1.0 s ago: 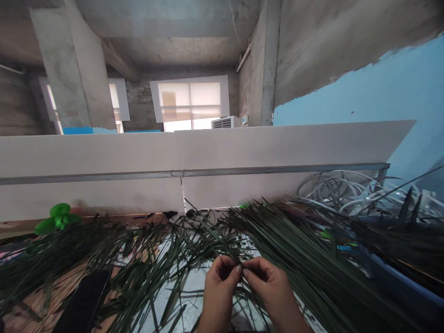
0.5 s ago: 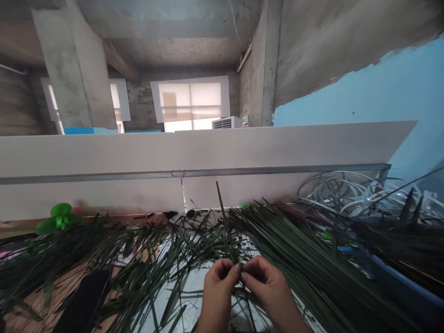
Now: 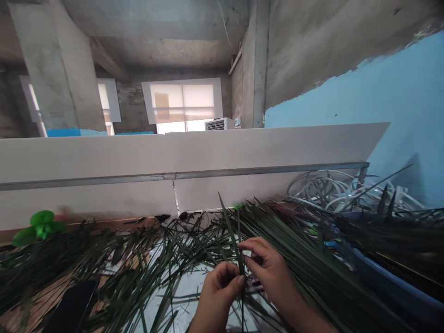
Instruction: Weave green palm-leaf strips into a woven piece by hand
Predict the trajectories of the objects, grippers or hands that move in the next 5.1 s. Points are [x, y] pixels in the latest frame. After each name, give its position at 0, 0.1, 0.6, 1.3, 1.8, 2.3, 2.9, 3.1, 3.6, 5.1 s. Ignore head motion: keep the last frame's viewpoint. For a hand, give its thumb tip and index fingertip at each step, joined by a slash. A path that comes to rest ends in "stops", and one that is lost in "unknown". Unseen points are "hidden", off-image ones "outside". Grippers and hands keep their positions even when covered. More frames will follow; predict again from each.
woven green palm-leaf piece: [241, 271] [241, 268] [210, 249] [247, 283] [227, 262] stops
left hand: [247, 275]/[240, 281] [245, 274]/[240, 280] [216, 246]/[212, 253] [253, 293]/[241, 289] [231, 262]/[225, 266] [230, 262]/[228, 266] [232, 264]/[229, 270] [232, 264]/[229, 269] [230, 262]/[232, 262] [221, 256]/[226, 263]
right hand: [246, 258]/[236, 249] [243, 261]/[235, 256] [223, 313]/[217, 319] [257, 244]/[247, 234] [229, 268]/[230, 261] [230, 270]/[228, 268] [230, 267]/[226, 269] [230, 266]/[227, 270] [231, 267]/[231, 269] [238, 255]/[239, 261]

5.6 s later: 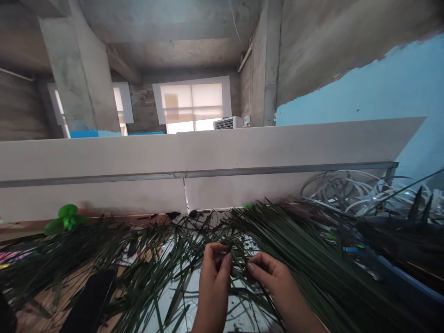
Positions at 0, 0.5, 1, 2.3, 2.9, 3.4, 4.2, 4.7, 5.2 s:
woven green palm-leaf piece: [239, 264] [242, 265] [241, 270] [232, 273] [234, 271] [234, 270] [235, 268] stops
left hand: [231, 253]/[229, 253] [238, 261]/[239, 263] [236, 264]/[235, 271] [225, 258]/[226, 259] [227, 258]/[227, 261] [225, 261]/[227, 257] [230, 252]/[228, 263] [234, 255]/[236, 251] [236, 256]/[239, 253]
right hand: [245, 263]/[248, 270] [243, 268]/[247, 273] [241, 275]/[243, 286] [239, 277]/[239, 283] [239, 275]/[240, 279] [239, 274]/[243, 283] [240, 273]/[242, 280] [242, 271]/[242, 277] [241, 270]/[242, 278]

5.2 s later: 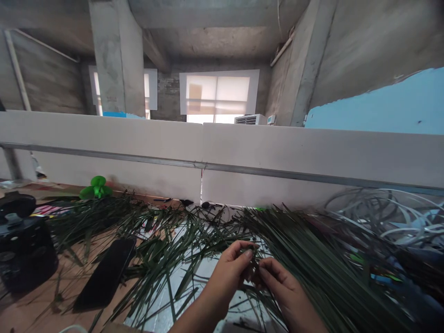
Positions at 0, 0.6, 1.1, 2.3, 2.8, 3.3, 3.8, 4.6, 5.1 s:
woven green palm-leaf piece: [255, 264] [254, 263] [252, 264] [253, 266] [256, 262] [262, 264] stops
left hand: [255, 252]/[256, 249] [249, 254]/[251, 251] [246, 249]/[249, 252] [248, 256]/[248, 250] [252, 249]/[258, 252] [259, 255]/[253, 257] [266, 265]/[260, 273] [267, 259]/[258, 255] [265, 267]/[261, 260]
right hand: [259, 266]/[257, 274] [259, 265]/[258, 271] [258, 266]/[256, 273] [258, 269]/[259, 278] [263, 262]/[260, 269] [265, 260]/[262, 266] [270, 259]/[267, 266] [266, 262]/[264, 269] [269, 262]/[265, 270]

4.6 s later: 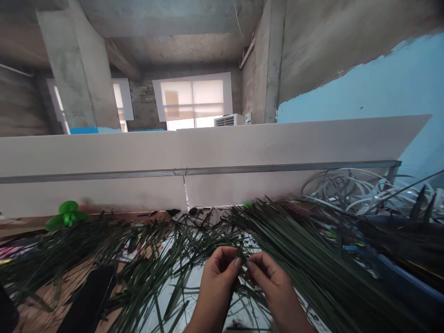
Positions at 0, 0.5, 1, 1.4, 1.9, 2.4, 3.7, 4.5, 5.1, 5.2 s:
left hand: [245, 258]/[239, 256] [246, 266]/[243, 260] [246, 261]/[241, 257] [244, 262]/[238, 263] [240, 261]/[236, 264] [246, 265]/[241, 271] unknown

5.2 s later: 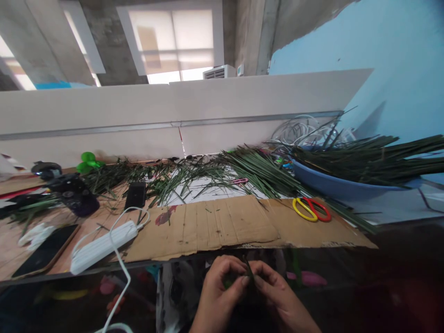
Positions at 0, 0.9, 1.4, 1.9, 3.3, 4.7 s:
woven green palm-leaf piece: [250, 276] [256, 269] [260, 264] [251, 266] [250, 268] [243, 264]
left hand: [248, 276]/[247, 279] [230, 263]/[233, 271] [227, 261]/[229, 273] [240, 271]/[240, 263] [244, 265]/[247, 272] [233, 257]/[234, 250]
right hand: [254, 275]/[254, 281] [260, 266]/[260, 274] [262, 260]/[261, 263] [258, 262]/[257, 267] [255, 267]/[253, 271] [252, 266]/[250, 269]

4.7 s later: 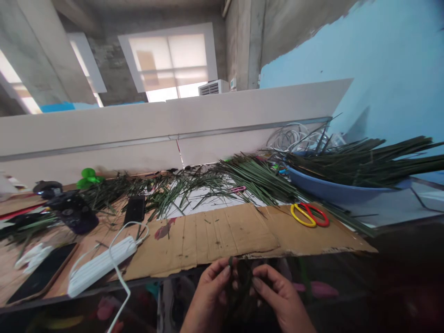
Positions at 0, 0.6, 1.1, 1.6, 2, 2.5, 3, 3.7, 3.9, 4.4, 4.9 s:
woven green palm-leaf piece: [243, 277] [245, 287] [241, 285] [241, 286] [242, 286] [242, 287] [243, 286] [243, 288] [243, 288] [246, 282] [247, 281]
left hand: [233, 270]/[234, 262] [244, 296]/[246, 265] [242, 281]/[232, 277] [237, 273]/[232, 274] [238, 275]/[233, 275] [237, 278]/[231, 272] [239, 274]/[232, 273] [238, 272]/[235, 271] [237, 274]/[237, 273] [243, 282]/[239, 269] [244, 284]/[245, 273]
right hand: [252, 278]/[251, 282] [249, 289]/[251, 296] [246, 290]/[249, 296] [247, 288]/[249, 297] [246, 288]/[250, 298] [246, 287]/[251, 298] [246, 287]/[250, 299] [247, 290]/[252, 302] [247, 292]/[251, 304] [250, 284]/[252, 293] [252, 279]/[253, 286]

